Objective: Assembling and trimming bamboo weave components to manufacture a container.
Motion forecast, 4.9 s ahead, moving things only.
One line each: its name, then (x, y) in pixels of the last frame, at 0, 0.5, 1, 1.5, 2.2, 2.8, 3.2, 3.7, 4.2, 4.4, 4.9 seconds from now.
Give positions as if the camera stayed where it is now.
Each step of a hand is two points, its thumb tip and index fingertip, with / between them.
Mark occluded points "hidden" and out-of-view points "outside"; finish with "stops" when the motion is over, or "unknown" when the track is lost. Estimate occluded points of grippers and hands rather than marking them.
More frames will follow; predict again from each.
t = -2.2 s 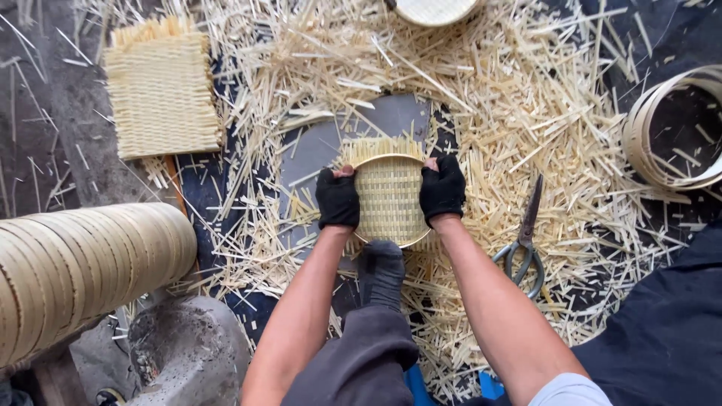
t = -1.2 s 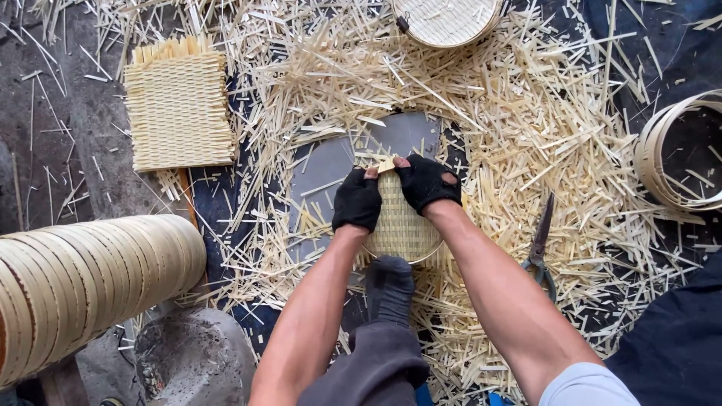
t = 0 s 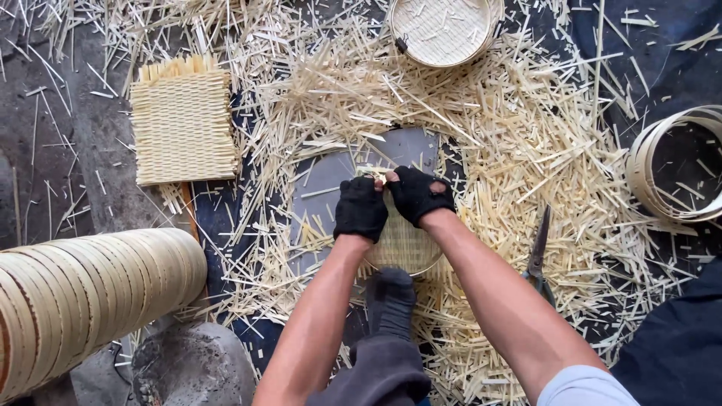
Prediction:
round woven bamboo tray with rim: (398, 227) (399, 225) (396, 231) (399, 225) (399, 199) (405, 235) (406, 233) (384, 234) (394, 225) stops
left hand: (378, 183)/(375, 184) (377, 179)/(375, 182) (358, 200)/(359, 209) (351, 200)/(354, 207) (365, 184)/(366, 185) (366, 198)/(365, 201) (366, 213)/(363, 212) (343, 196)/(341, 195) (358, 187)/(357, 191) (354, 182)/(359, 190) (346, 179)/(353, 187)
right hand: (390, 174)/(393, 182) (388, 170)/(393, 177) (369, 189)/(373, 185) (364, 179)/(374, 180) (391, 236)/(393, 200) (421, 193)/(428, 183) (427, 190)/(429, 192) (414, 263)/(421, 262) (399, 171)/(410, 175) (405, 163)/(410, 177) (449, 156)/(440, 163)

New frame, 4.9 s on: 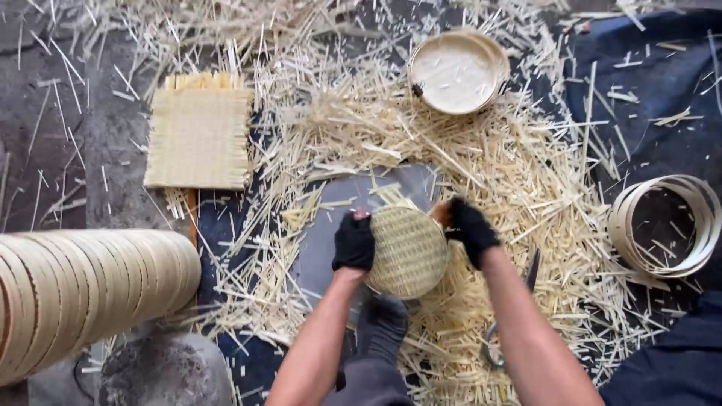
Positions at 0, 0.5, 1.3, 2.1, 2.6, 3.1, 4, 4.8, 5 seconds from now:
round woven bamboo tray with rim: (404, 251) (388, 255) (400, 239) (500, 298) outside outside hidden hidden hidden
brown wooden disc mold with block handle: hidden (405, 241) (402, 233) (422, 342) outside outside hidden hidden hidden
large metal scissors: (523, 299) (523, 299) (523, 299) (523, 299) (523, 299) (527, 292) (478, 403) outside outside
left hand: (362, 207)/(365, 216) (348, 229)/(338, 210) (363, 268)/(334, 229) (315, 271)/(297, 241) (373, 392)/(372, 323) outside unknown
right hand: (457, 198)/(447, 204) (414, 244)/(421, 226) (396, 245)/(388, 222) (493, 309)/(507, 279) outside (504, 330)/(530, 315) outside outside outside

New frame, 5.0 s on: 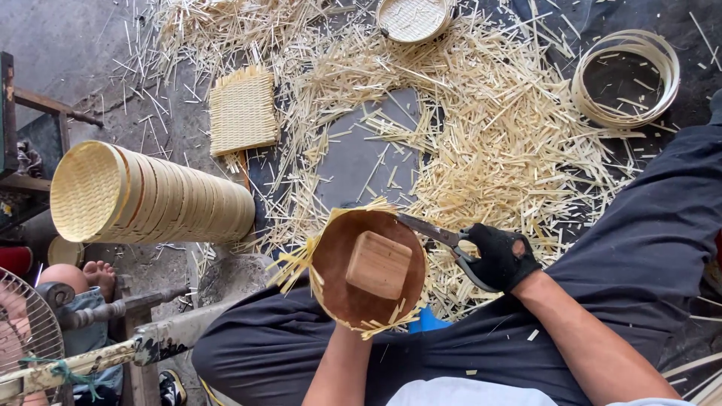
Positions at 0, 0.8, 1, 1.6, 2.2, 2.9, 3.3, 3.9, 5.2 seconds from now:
right hand: (455, 254)/(463, 236) (459, 248)/(466, 236) (457, 255)/(463, 231) (452, 255)/(461, 231) (466, 246)/(465, 237) (467, 254)/(465, 231) (470, 254)/(470, 238) (460, 253)/(466, 229) (470, 245)/(480, 238)

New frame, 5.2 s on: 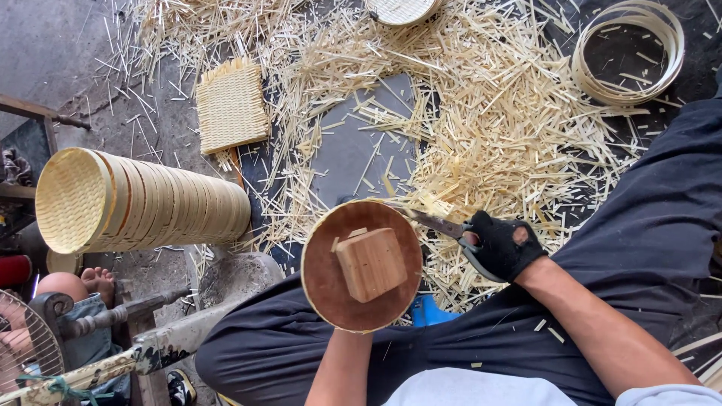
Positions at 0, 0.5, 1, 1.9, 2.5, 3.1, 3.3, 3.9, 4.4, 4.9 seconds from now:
round woven bamboo tray with rim: (362, 266) (365, 269) (367, 270) (377, 283) (384, 281) (376, 280) (387, 290) (387, 296) (396, 296) (415, 313)
brown wooden disc mold with block handle: (364, 266) (367, 267) (370, 268) (380, 282) (387, 280) (380, 280) (391, 290) (391, 296) (399, 296) (420, 316)
large metal scissors: (458, 232) (446, 231) (452, 231) (447, 234) (457, 234) (467, 233) (462, 237) (453, 240) (461, 237) (474, 227)
left hand: (338, 267)/(363, 260) (341, 262)/(366, 256) (344, 261)/(369, 256) (352, 258)/(377, 254) (347, 279)/(375, 276) (352, 269)/(379, 266) (357, 263)/(383, 260) (379, 247)/(421, 243) (390, 250)/(439, 250) (413, 261)/(469, 275)
right hand: (468, 238)/(478, 230) (466, 246)/(469, 222) (468, 240)/(474, 229) (461, 250)/(465, 227) (467, 251)/(473, 221) (484, 249)/(492, 221) (477, 250)/(482, 223) (479, 247)/(481, 236) (493, 249)/(495, 218) (494, 234)/(501, 221)

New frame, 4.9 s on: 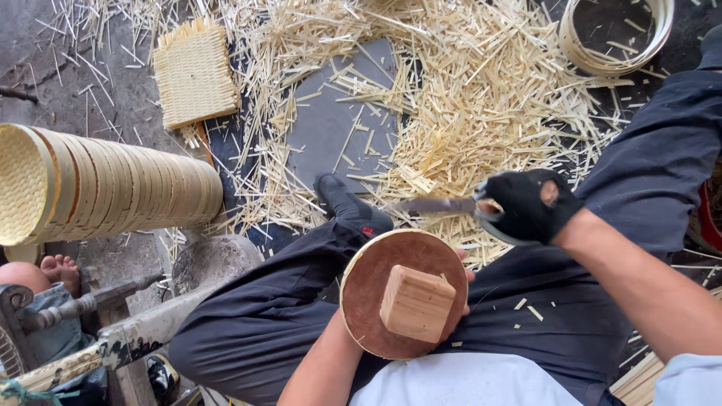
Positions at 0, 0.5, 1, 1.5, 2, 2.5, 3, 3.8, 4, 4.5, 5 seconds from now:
round woven bamboo tray with rim: (403, 293) (382, 254) (415, 240) (414, 214) (417, 239) (419, 227) (428, 243) (423, 238) (421, 230) (414, 233) (418, 215)
brown wooden disc mold with block handle: (407, 297) (391, 252) (416, 266) (417, 226) (419, 264) (424, 246) (431, 269) (426, 266) (426, 259) (415, 237) (429, 213)
large metal scissors: (468, 206) (470, 158) stops
left hand: (400, 240)/(457, 253) (388, 226)/(418, 218) (395, 240)/(399, 222) (351, 235)/(359, 210) (401, 237)/(401, 223) (360, 241)/(366, 209) (409, 243)/(412, 228) (403, 237)/(407, 224) (394, 230)/(396, 219) (358, 214)/(367, 208) (400, 197)/(408, 192)
right hand: (481, 209)/(488, 195) (436, 202)/(420, 213) (431, 233)/(424, 223) (475, 195)/(465, 185) (437, 236)/(428, 222) (478, 206)/(468, 204) (447, 232)/(443, 221) (445, 233)/(436, 222) (446, 222)/(441, 210) (460, 198)/(458, 200) (424, 219)/(447, 184)

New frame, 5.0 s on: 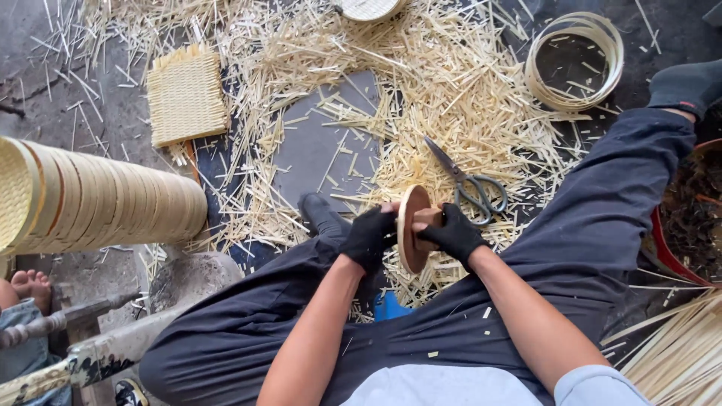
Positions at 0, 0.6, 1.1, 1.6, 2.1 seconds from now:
round woven bamboo tray with rim: (407, 229) (407, 221) (407, 222) (392, 226) (402, 219)
brown wooden disc mold with block handle: (419, 228) (416, 226) (415, 226) (427, 214) (497, 176)
left hand: (391, 211)/(399, 207) (398, 207)/(405, 211) (398, 204)/(400, 217) (361, 209)/(366, 204) (364, 211)/(365, 202)
right hand: (413, 234)/(437, 202) (405, 234)/(432, 220) (402, 236)/(434, 220) (424, 223)/(453, 204) (457, 206)/(458, 213)

